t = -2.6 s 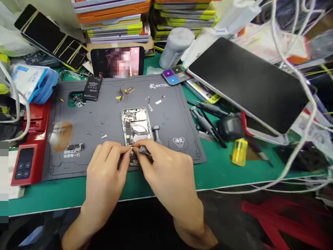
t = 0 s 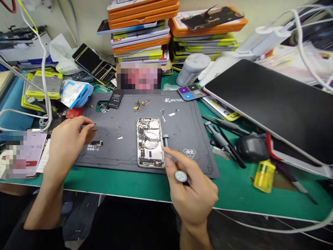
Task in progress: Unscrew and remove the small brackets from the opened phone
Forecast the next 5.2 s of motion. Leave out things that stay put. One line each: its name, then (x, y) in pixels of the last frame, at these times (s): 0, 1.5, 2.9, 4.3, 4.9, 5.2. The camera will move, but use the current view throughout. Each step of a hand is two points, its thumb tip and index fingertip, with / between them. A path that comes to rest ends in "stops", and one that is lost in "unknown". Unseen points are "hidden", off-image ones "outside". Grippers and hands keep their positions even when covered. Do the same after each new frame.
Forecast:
dark gray precision screwdriver: (178, 172) (190, 171) (209, 139) (184, 147) (162, 158) (156, 158)
left hand: (91, 123)/(92, 127) (97, 124)/(98, 125) (134, 155)/(137, 152) (140, 164)/(140, 157) stops
right hand: (166, 161)/(162, 152) (175, 158)/(181, 143) (198, 142)/(220, 121) (176, 149)/(181, 140) (153, 161)/(171, 147) (150, 162)/(166, 151)

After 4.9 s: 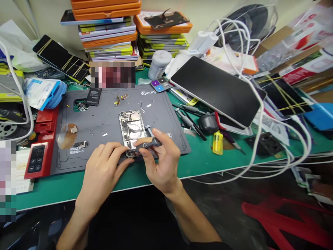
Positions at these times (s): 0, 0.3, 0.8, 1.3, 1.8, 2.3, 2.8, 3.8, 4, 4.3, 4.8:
dark gray precision screwdriver: (148, 145) (143, 146) (135, 152) (142, 148) (151, 148) (163, 148) (166, 128) (170, 133) (167, 135) (152, 141) (142, 143)
left hand: (131, 158)/(127, 150) (130, 158)/(128, 149) (127, 156)/(127, 150) (129, 154)/(128, 152) (127, 155)/(128, 154) (126, 156)/(128, 154) (118, 153)/(119, 162) (118, 152)/(118, 162) (117, 152)/(118, 160) (118, 152)/(118, 154) (120, 152)/(121, 151)
right hand: (140, 151)/(154, 132) (137, 152)/(151, 136) (131, 152)/(128, 140) (136, 158)/(147, 135) (142, 154)/(163, 135) (155, 154)/(188, 131) (162, 128)/(161, 118) (163, 139)/(170, 126) (161, 139)/(183, 115) (144, 148)/(158, 132) (136, 151)/(149, 133)

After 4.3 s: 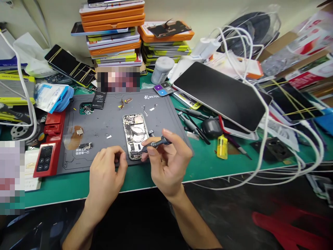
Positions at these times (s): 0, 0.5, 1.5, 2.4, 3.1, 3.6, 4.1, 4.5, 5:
dark gray precision screwdriver: (156, 144) (146, 145) (133, 147) (139, 146) (150, 146) (151, 145) (160, 143) (160, 144) (154, 144)
left hand: (122, 154)/(122, 156) (124, 154)/(125, 153) (124, 154)/(127, 154) (124, 153)/(127, 154) (127, 154)/(129, 153) (129, 156)/(130, 155) (123, 152)/(125, 155) (126, 154)/(127, 156) (126, 155)/(127, 154)
right hand: (148, 151)/(162, 135) (140, 153)/(153, 135) (131, 147)/(127, 137) (138, 152)/(139, 135) (143, 152)/(158, 134) (145, 154)/(163, 134) (151, 150)/(174, 134) (151, 149)/(173, 135) (147, 150)/(163, 135)

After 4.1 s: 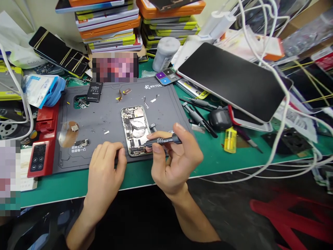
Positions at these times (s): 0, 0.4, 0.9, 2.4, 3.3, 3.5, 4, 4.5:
dark gray precision screwdriver: (161, 140) (162, 141) (154, 141) (143, 144) (146, 145) (145, 145) (143, 146) (148, 144)
right hand: (151, 146)/(178, 131) (151, 146)/(176, 131) (146, 147)/(165, 132) (135, 144)/(139, 132) (142, 149)/(144, 132) (141, 149)/(144, 132) (145, 151)/(140, 137) (149, 151)/(152, 134)

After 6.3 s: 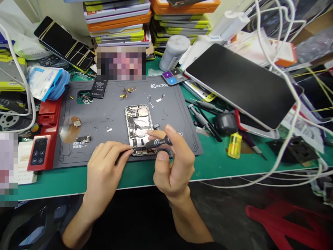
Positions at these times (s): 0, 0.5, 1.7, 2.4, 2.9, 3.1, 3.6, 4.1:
dark gray precision screwdriver: (156, 143) (160, 150) (141, 146) (191, 119) (213, 134) (179, 142) (167, 148) (170, 147)
left hand: (130, 150)/(131, 149) (133, 153)/(136, 150) (126, 148)/(125, 147) (124, 148)/(124, 149) (123, 151)/(127, 150) (119, 150)/(123, 149) (124, 151)/(128, 153) (122, 152)/(128, 152)
right hand: (158, 151)/(171, 132) (154, 156)/(178, 142) (139, 147)/(136, 147) (185, 129)/(194, 96) (187, 135)/(232, 112) (162, 144)/(214, 116) (150, 150)/(187, 128) (152, 150)/(189, 128)

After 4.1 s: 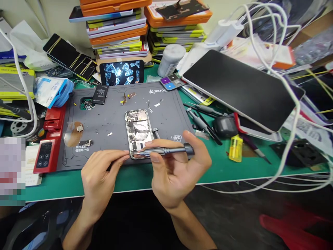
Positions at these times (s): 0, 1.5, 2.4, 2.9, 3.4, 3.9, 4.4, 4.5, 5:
dark gray precision screwdriver: (165, 151) (172, 148) (154, 145) (150, 147) (150, 145) (154, 144) (165, 149) (182, 157) (170, 162)
left hand: (122, 155)/(128, 156) (121, 154)/(126, 152) (132, 159)/(135, 157) (131, 158)/(133, 156) (128, 157)/(132, 154) (124, 154)/(126, 159) (125, 154)/(124, 158) (127, 154)/(126, 158) (129, 158)/(131, 158)
right hand: (149, 153)/(182, 132) (158, 149)/(200, 126) (144, 148)/(161, 132) (146, 150)/(152, 133) (157, 148)/(154, 131) (156, 146)/(153, 132) (152, 150)/(183, 138) (161, 155)/(209, 148) (159, 164)/(201, 148)

